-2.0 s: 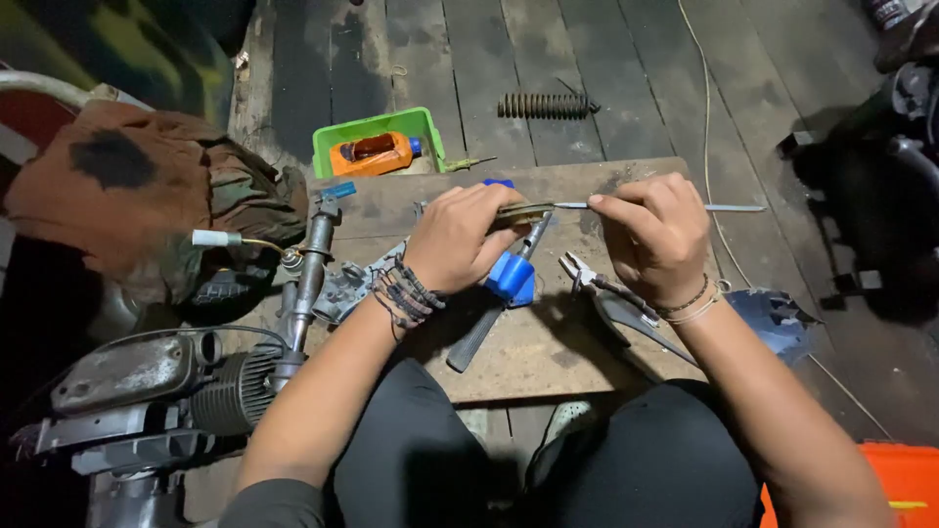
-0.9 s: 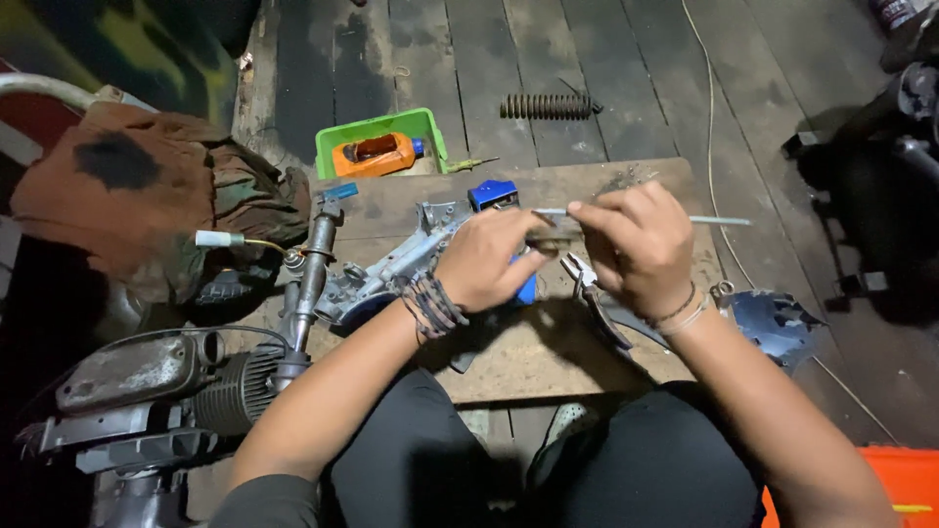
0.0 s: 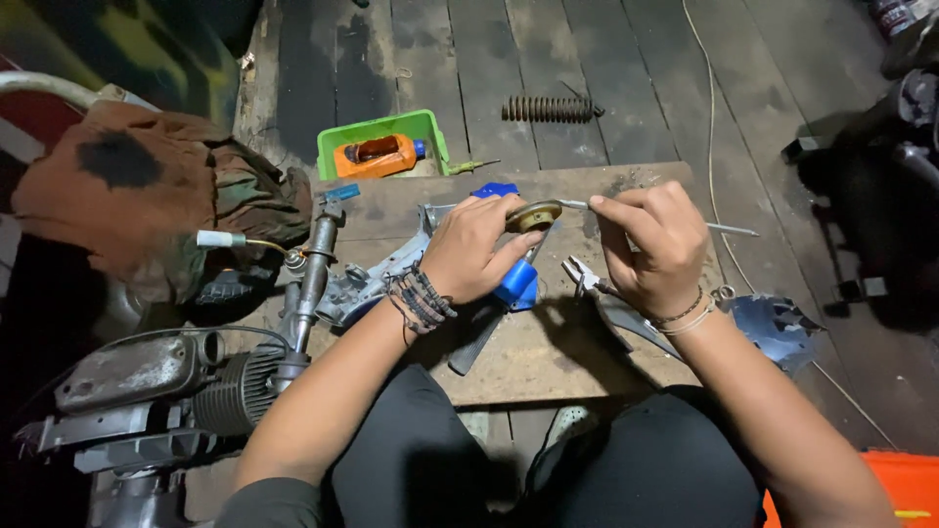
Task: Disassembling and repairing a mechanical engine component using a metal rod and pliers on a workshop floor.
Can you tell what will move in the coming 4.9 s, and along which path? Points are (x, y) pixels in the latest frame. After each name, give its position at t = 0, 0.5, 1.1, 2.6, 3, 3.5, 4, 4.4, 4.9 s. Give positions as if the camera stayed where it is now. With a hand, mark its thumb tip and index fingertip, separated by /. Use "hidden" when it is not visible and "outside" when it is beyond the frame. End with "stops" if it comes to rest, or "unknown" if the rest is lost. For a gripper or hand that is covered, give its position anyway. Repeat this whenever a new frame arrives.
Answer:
thin metal rod (file): (646, 216) (610, 210) (607, 207) (616, 222) (610, 218) (606, 219) stops
right hand: (603, 207)/(591, 201) (605, 203)/(583, 203) (611, 201)/(590, 197) (604, 211)/(581, 217) (606, 208)/(586, 210) (605, 211)/(584, 214) (589, 218)/(572, 217) (595, 213)/(580, 215) (612, 212)/(590, 212)

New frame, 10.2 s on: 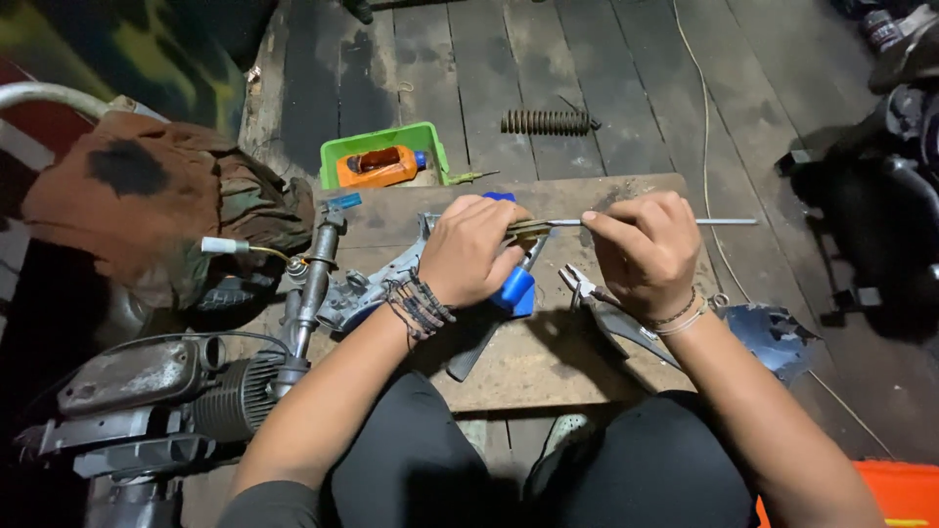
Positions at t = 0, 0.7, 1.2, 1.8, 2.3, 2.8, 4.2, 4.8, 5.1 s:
thin metal rod (file): (593, 221) (607, 224) (604, 227) (607, 219) (616, 220) (631, 216) (599, 218) stops
left hand: (522, 246)/(527, 218) (510, 236)/(517, 217) (521, 242)/(517, 223) (514, 245)/(515, 219) (516, 239)/(519, 212) (510, 236)/(506, 218) (509, 235)/(513, 213) (516, 235)/(529, 213) (523, 237)/(529, 215)

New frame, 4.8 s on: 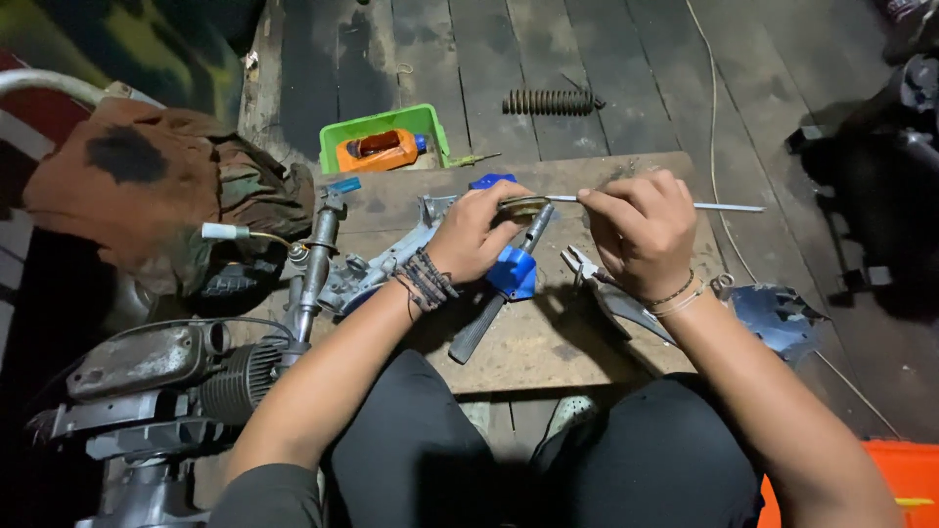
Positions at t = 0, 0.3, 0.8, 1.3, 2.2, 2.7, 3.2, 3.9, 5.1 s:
thin metal rod (file): (596, 199) (599, 197) (599, 200) (596, 200) (597, 200) (582, 205) (598, 199) (648, 197) (622, 220)
left hand: (516, 221)/(528, 198) (522, 223)/(528, 200) (514, 218)/(526, 191) (518, 223)/(526, 200) (509, 222)/(517, 195) (523, 227)/(528, 203) (525, 226)/(527, 202) (534, 224)/(529, 202) (507, 205)/(518, 182)
right hand: (594, 192)/(576, 195) (596, 191)/(577, 191) (598, 193)/(579, 194) (600, 195)/(578, 194) (596, 190)/(579, 193) (581, 197)/(564, 199) (600, 189)/(578, 194) (600, 188)/(583, 180) (585, 209)/(569, 201)

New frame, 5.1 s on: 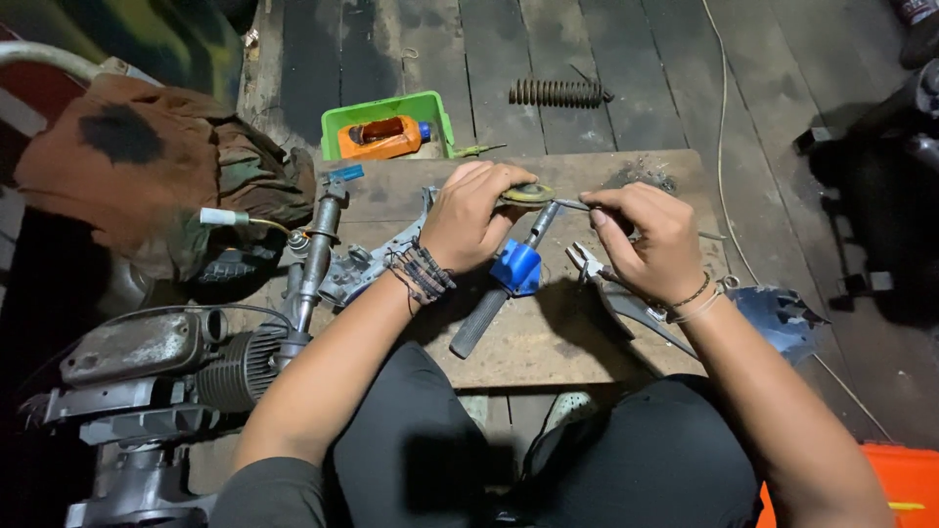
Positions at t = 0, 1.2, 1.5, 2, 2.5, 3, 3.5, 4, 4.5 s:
round brass pulley: (525, 194) (531, 206) (531, 207) (534, 211) (539, 211) (534, 209) (534, 205) (533, 210) (538, 214)
thin metal rod (file): (638, 220) (647, 212) (648, 212) (644, 215) (651, 216) (652, 216) (656, 211) (642, 215) (643, 218)
left hand: (520, 201)/(532, 177) (526, 214)/(525, 195) (521, 212)/(521, 195) (521, 214)/(517, 202) (526, 207)/(522, 201) (518, 205)/(513, 200) (516, 204)/(520, 190) (522, 213)/(519, 198) (529, 221)/(528, 200)

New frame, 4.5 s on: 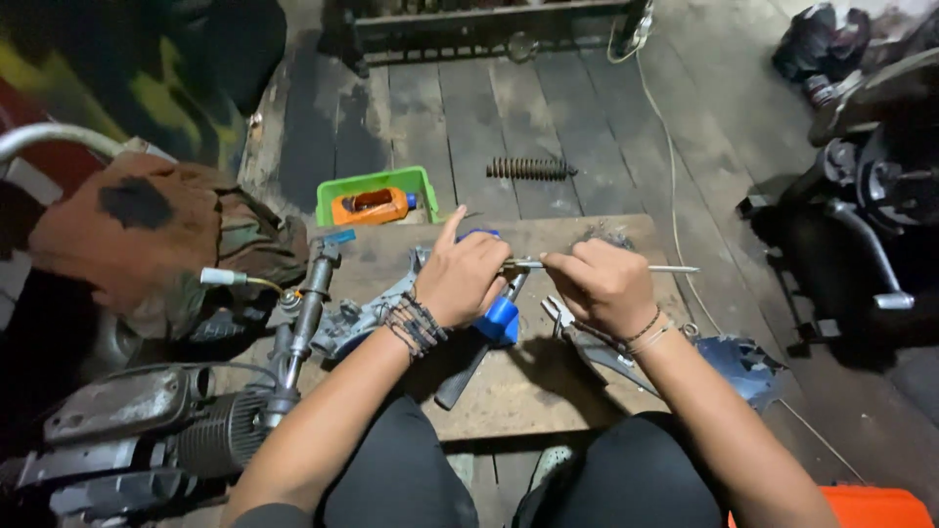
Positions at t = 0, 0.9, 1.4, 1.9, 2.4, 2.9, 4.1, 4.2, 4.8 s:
round brass pulley: (511, 267) (506, 260) (509, 265) (507, 263) (508, 263) (510, 269) (495, 251) (496, 251) (497, 258)
thin metal rod (file): (599, 267) (610, 264) (599, 266) (601, 265) (603, 266) (596, 268) (617, 263) (614, 264) (607, 263)
left hand: (503, 274)/(501, 255) (496, 269)/(491, 253) (499, 269)/(492, 256) (500, 269)/(495, 254) (497, 270)/(493, 256) (502, 275)/(497, 261) (484, 259)/(489, 242) (486, 260)/(490, 240) (490, 269)/(493, 249)

